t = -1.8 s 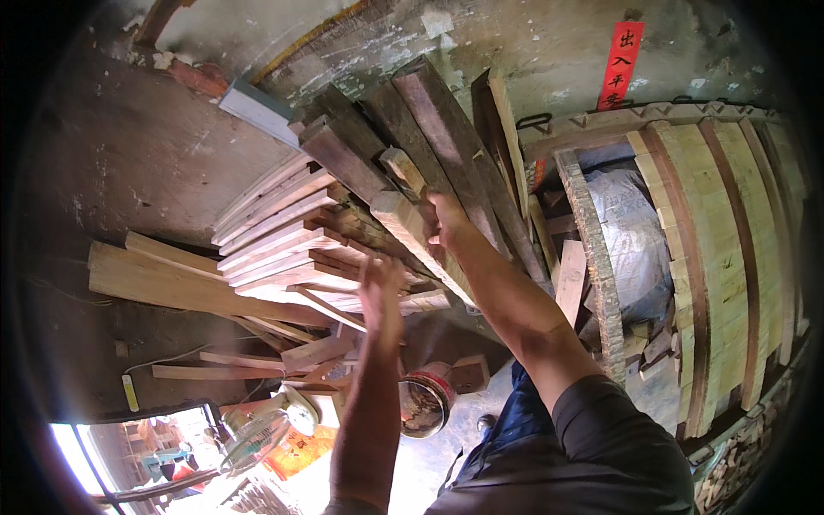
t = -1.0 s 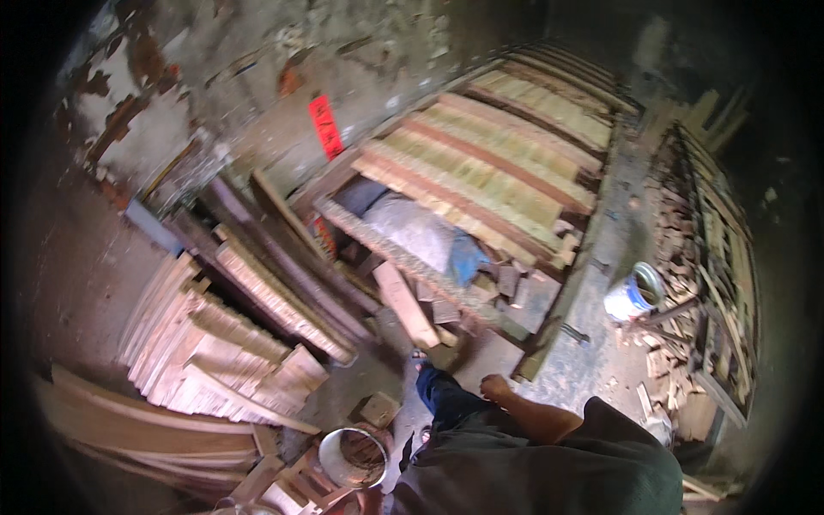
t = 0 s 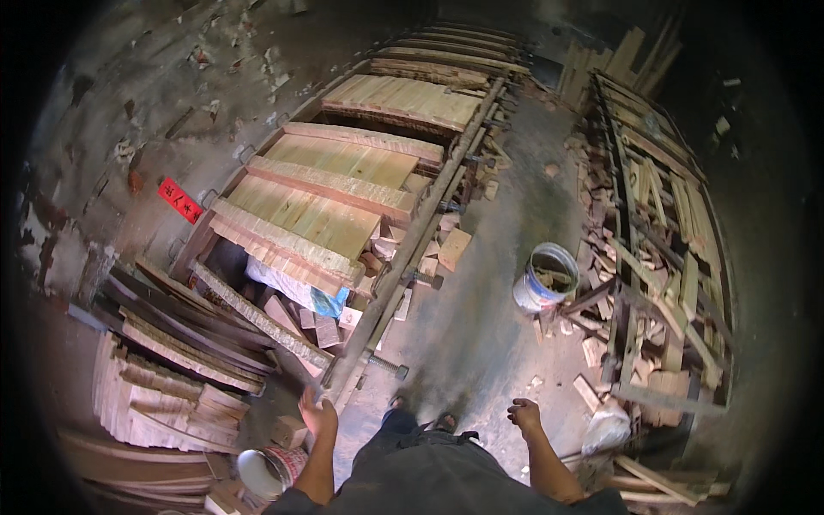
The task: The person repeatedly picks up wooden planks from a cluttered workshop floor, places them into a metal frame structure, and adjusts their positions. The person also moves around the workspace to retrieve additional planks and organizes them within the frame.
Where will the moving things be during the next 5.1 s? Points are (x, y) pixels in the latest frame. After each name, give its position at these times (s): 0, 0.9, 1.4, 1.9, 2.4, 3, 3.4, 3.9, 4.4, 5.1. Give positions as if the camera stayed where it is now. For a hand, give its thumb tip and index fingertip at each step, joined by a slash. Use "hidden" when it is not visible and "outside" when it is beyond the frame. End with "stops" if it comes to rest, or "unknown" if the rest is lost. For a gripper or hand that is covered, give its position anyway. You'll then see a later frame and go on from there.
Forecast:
hatchet with wooden handle: (466, 93) (466, 93) (466, 93) (464, 92) (441, 98) (440, 95) (387, 183) (479, 63) (397, 133) (384, 172)
narrow rough wooden beam: (364, 138) (364, 138) (366, 141) (360, 146) (353, 153) stops
left hand: (325, 400)/(311, 387) (431, 166)/(419, 171) (439, 155)/(418, 172) (428, 158)/(421, 168) (431, 163)/(414, 167) (416, 244)/(397, 256) (398, 317)/(382, 333) (515, 415)/(506, 426) (467, 378)/(453, 389) (443, 387)/(438, 398)
right hand: (510, 409)/(512, 402) (564, 298)/(562, 295) (515, 155)/(510, 155) (479, 96)/(478, 95) (435, 114)/(435, 115) (447, 84)/(447, 85) (400, 180)/(402, 179) (461, 72)/(458, 76) (411, 141)/(410, 140) (406, 182)/(406, 182)

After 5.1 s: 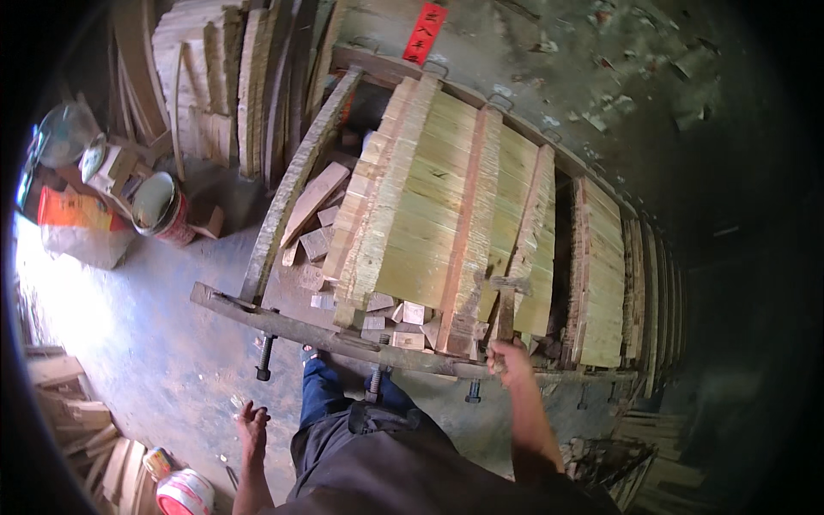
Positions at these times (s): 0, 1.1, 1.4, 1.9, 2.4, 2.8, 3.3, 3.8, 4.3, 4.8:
hatchet with wooden handle: (505, 309) (351, 230) (226, 252) (311, 272) (517, 310) (654, 333) (497, 220) (470, 238) (450, 266) (448, 286)
rough pale wooden beam: (390, 196) (390, 196) (390, 196) (390, 196) (390, 196) (418, 181) (411, 177) stops
left hand: (262, 410)/(252, 401) (252, 412)/(244, 405) (223, 385)/(215, 377) (233, 390)/(225, 380) (411, 270)/(383, 251) (433, 288)/(407, 252) (351, 291)/(322, 268) (293, 312)/(265, 288) (321, 300)/(310, 272) (404, 328)/(404, 315)
right hand: (492, 344)/(493, 342) (389, 271)/(384, 252) (282, 266)/(274, 257) (328, 311)/(337, 294) (502, 324)/(501, 330) (655, 321)/(648, 320) (486, 257)/(488, 254) (506, 276)/(505, 259) (445, 296)/(447, 298) (460, 336)/(492, 309)

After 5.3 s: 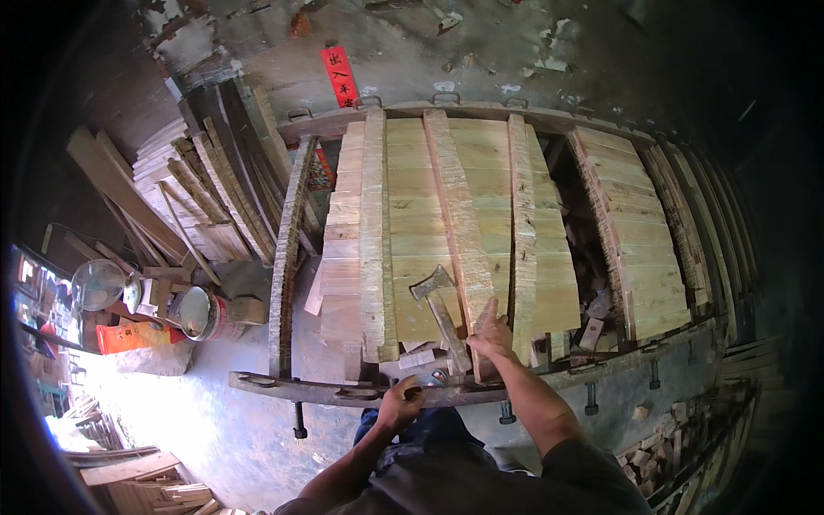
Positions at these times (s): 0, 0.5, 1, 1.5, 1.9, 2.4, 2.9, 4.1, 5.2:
rough reddish wooden beam: (461, 232) (413, 271) (289, 411) (246, 406) (170, 360) (148, 338) (208, 241) (231, 198) (231, 198)
left hand: (424, 396)/(419, 382) (380, 405)/(382, 381) (230, 506)/(222, 480) (189, 477)/(175, 455) (130, 431)/(108, 413) (91, 359)/(78, 344) (167, 213)/(162, 201) (54, 244)/(53, 239) (63, 399)/(60, 405)
right hand: (472, 341)/(501, 300) (405, 362)/(407, 334) (305, 398)/(299, 387) (267, 385)/(265, 367) (181, 326)/(178, 316) (172, 300)/(166, 303) (221, 249)/(218, 251) (241, 342)/(250, 343) (257, 460)/(271, 459)

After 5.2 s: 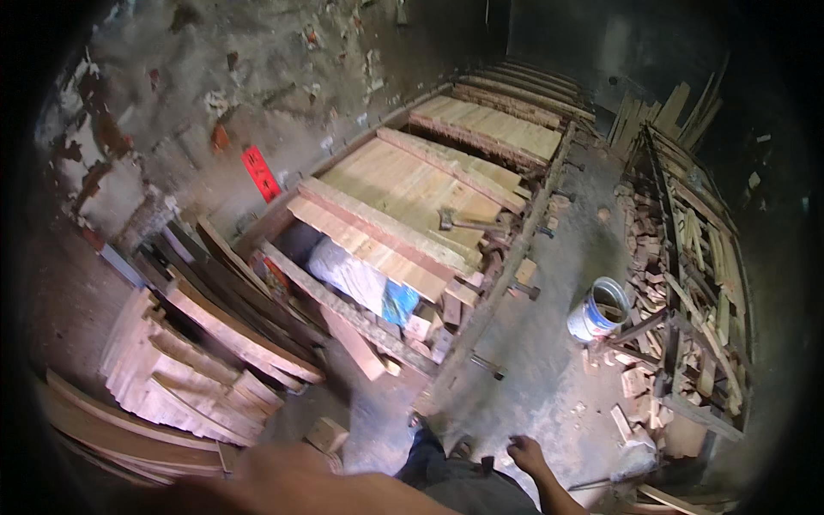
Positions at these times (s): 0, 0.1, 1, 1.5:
rough pale wooden beam: (384, 227) (384, 227) (382, 226) (367, 232)
left hand: (440, 491)/(468, 491) (407, 488)/(435, 499) (392, 427)/(391, 424) (376, 371)/(373, 364)
right hand: (508, 449)/(510, 437) (501, 432)/(505, 422) (460, 282)/(459, 248) (438, 299)/(442, 271)

